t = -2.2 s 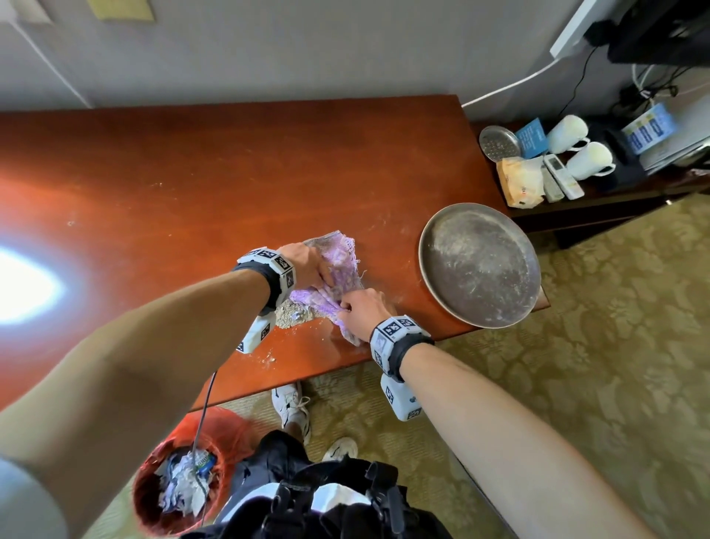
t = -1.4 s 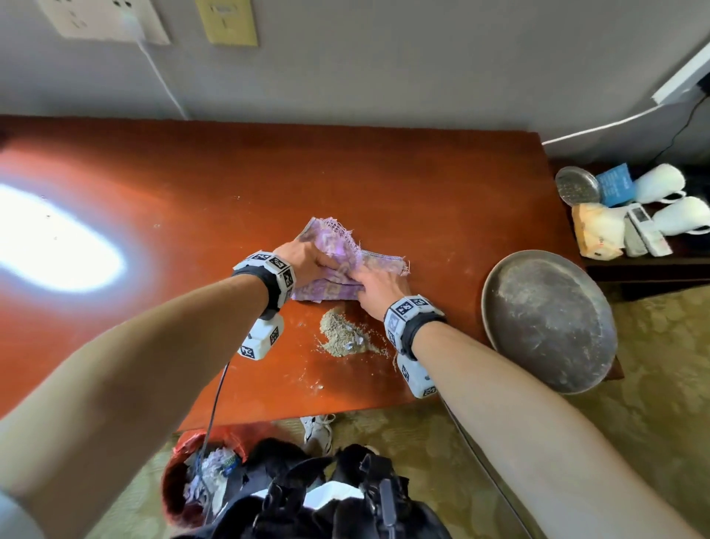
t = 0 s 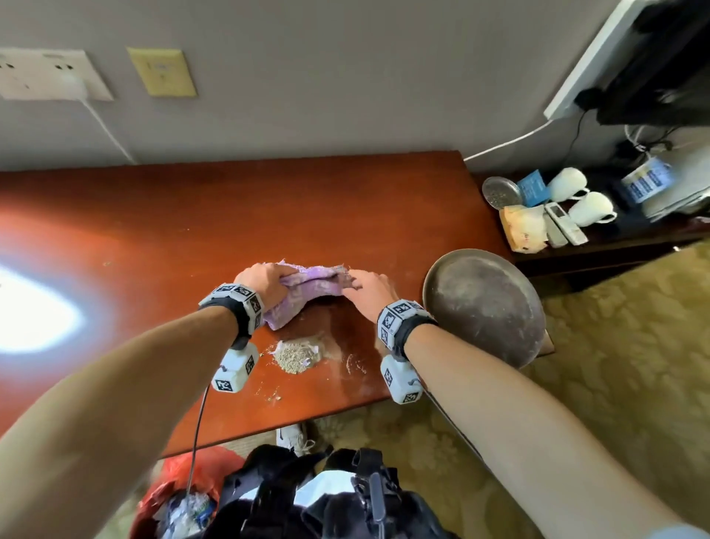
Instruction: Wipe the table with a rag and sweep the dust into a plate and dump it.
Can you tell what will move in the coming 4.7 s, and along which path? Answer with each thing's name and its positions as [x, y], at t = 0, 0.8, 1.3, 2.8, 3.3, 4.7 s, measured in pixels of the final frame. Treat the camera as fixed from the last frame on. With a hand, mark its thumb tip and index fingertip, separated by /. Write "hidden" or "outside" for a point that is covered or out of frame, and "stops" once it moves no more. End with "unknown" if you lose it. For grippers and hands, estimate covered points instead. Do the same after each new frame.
purple rag: [307, 287] [397, 270] [401, 271] [379, 270] [300, 285] [295, 348]
round metal plate: [485, 307] [485, 309] [484, 308] [459, 294] [398, 286] [362, 500]
left hand: [279, 284]/[300, 284] [390, 287]/[389, 286] [404, 305]/[403, 287] [357, 284]/[360, 277] [282, 297]/[278, 289] [285, 365]/[299, 325]
right hand: [350, 288]/[349, 276] [465, 344]/[463, 373] [471, 355]/[462, 370] [467, 343]/[482, 336] [429, 343]/[439, 320] outside

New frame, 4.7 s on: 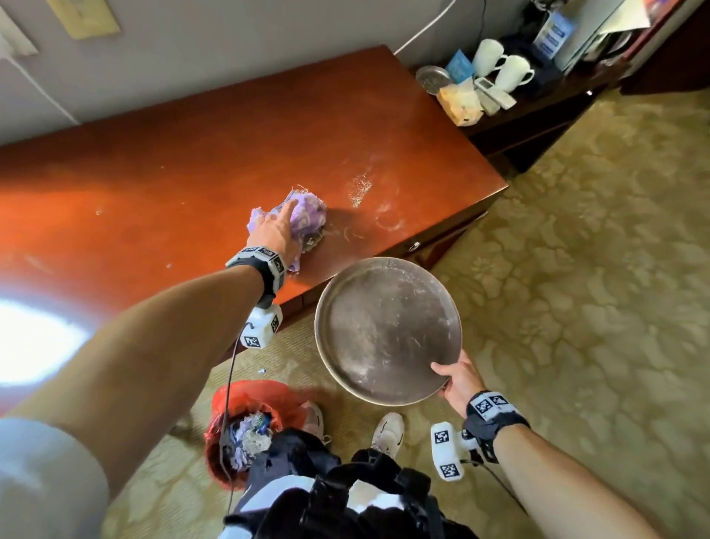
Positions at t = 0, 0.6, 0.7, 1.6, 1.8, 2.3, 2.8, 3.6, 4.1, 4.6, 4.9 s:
purple rag: [297, 218] [291, 215] [283, 212] [275, 187] [279, 187] [282, 194] [287, 197] [298, 210] [305, 219] [314, 234] [319, 242]
round metal plate: [388, 330] [373, 350] [371, 351] [355, 340] [350, 332] [345, 329] stops
left hand: [294, 232]/[294, 199] [282, 229]/[282, 196] [275, 226]/[277, 193] [274, 209]/[287, 186] [284, 217]/[300, 200] [279, 223]/[300, 210] [311, 222]/[313, 210] [316, 228]/[324, 225] [323, 236]/[332, 235] [331, 258]/[340, 250] [337, 269]/[345, 260]
right hand: [430, 371]/[437, 340] [413, 384]/[423, 360] [409, 385]/[419, 362] [384, 371]/[394, 356] [379, 363]/[390, 349] [373, 356]/[384, 341] [376, 353]/[386, 337] [377, 354]/[386, 337] [371, 355]/[382, 338] stops

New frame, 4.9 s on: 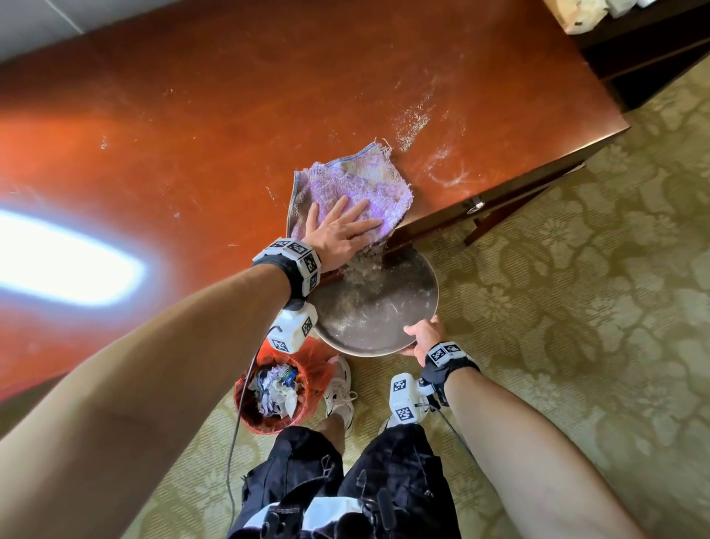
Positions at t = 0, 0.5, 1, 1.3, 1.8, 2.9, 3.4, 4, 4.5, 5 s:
purple rag: [351, 198] [365, 212] [362, 178] [326, 148] [274, 141] [335, 196] [343, 199] [366, 170] [351, 112] [382, 89]
round metal plate: [374, 299] [373, 298] [373, 301] [373, 300] [372, 300] [376, 304] [381, 305] [394, 311] [388, 298] [387, 296]
left hand: [371, 234]/[382, 222] [351, 251]/[380, 228] [325, 197]/[353, 170] [305, 170]/[315, 143] [277, 178]/[298, 156] [359, 235]/[364, 219] [361, 232]/[365, 215] [368, 184]/[366, 166] [363, 125]/[365, 112] [394, 112]/[400, 102]
right hand: [406, 334]/[417, 314] [405, 334]/[416, 313] [408, 337]/[420, 313] [406, 336]/[419, 314] [405, 333]/[419, 313] [416, 336]/[421, 313] [420, 336]/[424, 315] [439, 339]/[442, 316] [423, 328]/[437, 312] [423, 323]/[435, 310]

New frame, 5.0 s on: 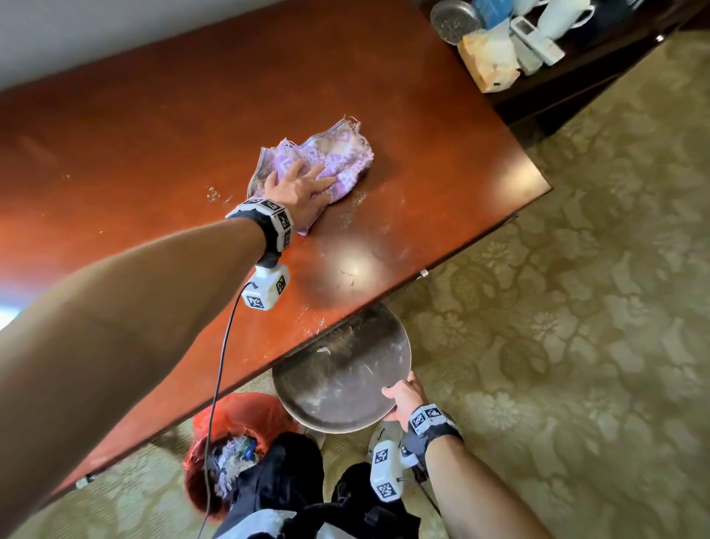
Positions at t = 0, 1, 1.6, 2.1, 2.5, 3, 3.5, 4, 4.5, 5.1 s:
purple rag: [315, 167] [347, 261] [330, 281] [206, 205] [216, 198] [265, 274] [306, 319] [295, 310] [315, 374] [268, 422]
round metal plate: [343, 367] [346, 364] [346, 368] [334, 365] [335, 368] [336, 380] [345, 393] stops
left hand: [330, 191]/[336, 177] [351, 288]/[371, 280] [306, 293]/[332, 270] [209, 236]/[214, 200] [227, 226]/[245, 201] [272, 306]/[296, 282] [303, 344]/[320, 315] [304, 339]/[313, 313] [293, 401]/[306, 376] [273, 415]/[260, 411]
right hand: [382, 395]/[393, 374] [388, 392]/[396, 366] [388, 399]/[393, 369] [374, 392]/[380, 364] [375, 391]/[383, 365] [381, 407]/[386, 377] [394, 418]/[393, 385] [395, 420]/[395, 389] [400, 416]/[398, 384] [397, 414]/[394, 383]

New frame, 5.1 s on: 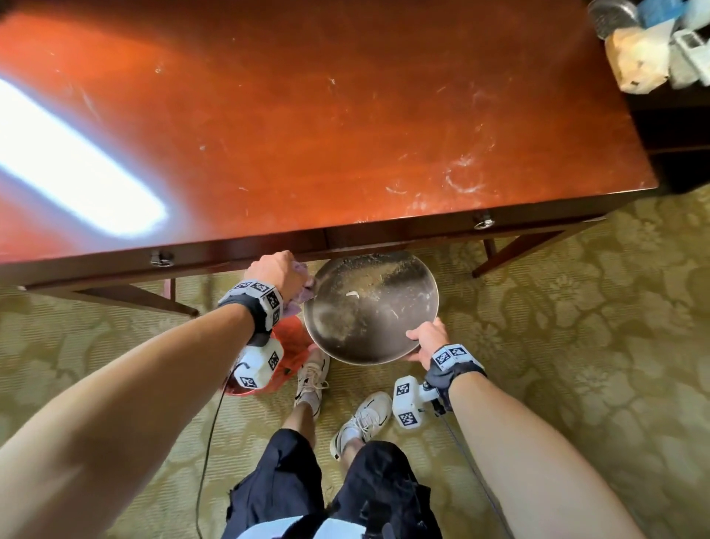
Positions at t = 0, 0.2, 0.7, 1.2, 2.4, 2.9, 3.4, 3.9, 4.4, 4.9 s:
purple rag: [301, 286] [307, 284] [322, 289] [324, 282] [324, 279] [341, 277] [352, 278] [354, 278] [359, 277] [373, 276]
round metal plate: [369, 306] [373, 306] [371, 303] [371, 303] [369, 302] [371, 298] [380, 296] [382, 295] [385, 295] [388, 291]
left hand: [307, 280]/[297, 275] [307, 272]/[293, 274] [328, 273]/[307, 261] [322, 257]/[322, 259] [314, 251]/[315, 267] [335, 247]/[335, 261] [343, 248]/[344, 263] [345, 248]/[345, 258] [348, 248]/[349, 258] [363, 247]/[363, 261]
right hand: [410, 340]/[417, 318] [409, 340]/[418, 318] [404, 338]/[413, 317] [402, 337]/[413, 318] [392, 334]/[408, 318] [394, 329]/[406, 311] [401, 325]/[415, 308] [404, 325]/[418, 307] [407, 324]/[420, 305] [409, 320]/[420, 302]

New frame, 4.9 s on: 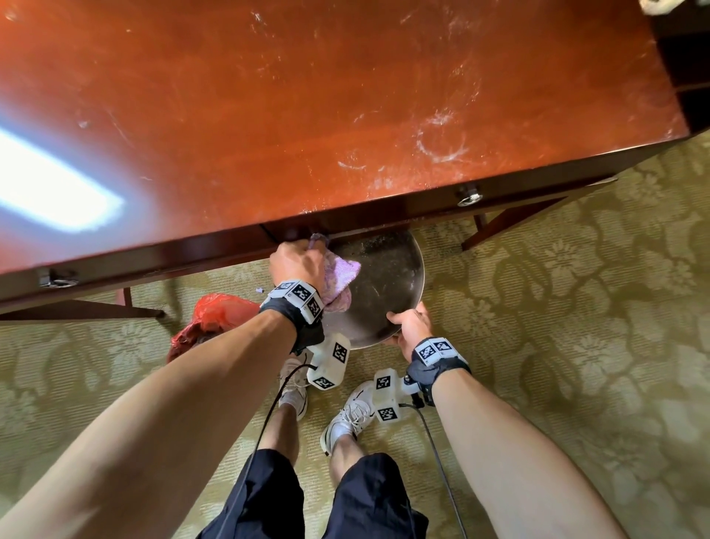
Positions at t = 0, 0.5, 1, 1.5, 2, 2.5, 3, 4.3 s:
purple rag: [337, 275] [345, 277] [358, 282] [348, 276] [367, 273] [387, 274] [342, 278] [431, 263]
round metal plate: [361, 287] [358, 282] [368, 281] [364, 283] [361, 282] [368, 283] [364, 284] [400, 274]
left hand: [321, 240]/[322, 257] [336, 233]/[337, 249] [362, 240]/[358, 250] [329, 236]/[325, 250] [350, 228]/[348, 249] [389, 228]/[381, 242] [329, 238]/[324, 243] [434, 220]/[431, 226]
right hand: [387, 319]/[399, 296] [391, 314]/[402, 291] [401, 316]/[415, 291] [394, 316]/[404, 292] [398, 320]/[407, 295] [406, 321]/[416, 295] [395, 316]/[405, 296] [432, 315]/[445, 289]

